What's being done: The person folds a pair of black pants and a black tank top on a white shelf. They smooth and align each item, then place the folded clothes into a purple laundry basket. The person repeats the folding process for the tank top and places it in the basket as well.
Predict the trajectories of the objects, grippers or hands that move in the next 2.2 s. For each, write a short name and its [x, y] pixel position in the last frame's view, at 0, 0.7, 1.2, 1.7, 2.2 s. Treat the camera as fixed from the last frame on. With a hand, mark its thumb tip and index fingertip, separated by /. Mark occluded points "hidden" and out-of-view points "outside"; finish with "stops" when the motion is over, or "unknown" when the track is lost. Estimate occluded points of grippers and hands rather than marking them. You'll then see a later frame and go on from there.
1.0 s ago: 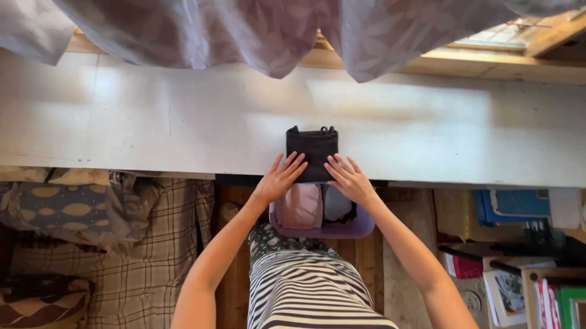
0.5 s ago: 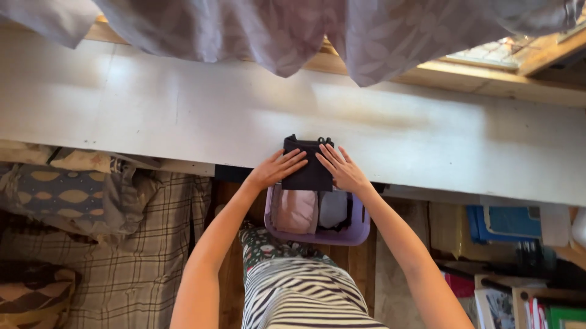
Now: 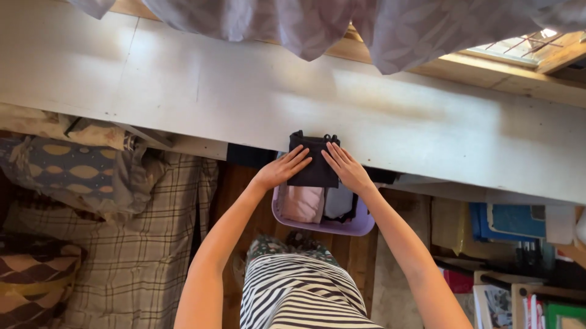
folded black tank top: [313, 163] [239, 207] [238, 193] [241, 163] [248, 152]
left hand: [293, 162]/[313, 158] [221, 208]/[236, 204] [223, 192]/[234, 189] [228, 163]/[237, 160] [228, 146]/[243, 145]
right hand: [339, 163]/[320, 151] [262, 207]/[246, 196] [257, 195]/[245, 186] [258, 167]/[248, 160] [272, 156]/[260, 142]

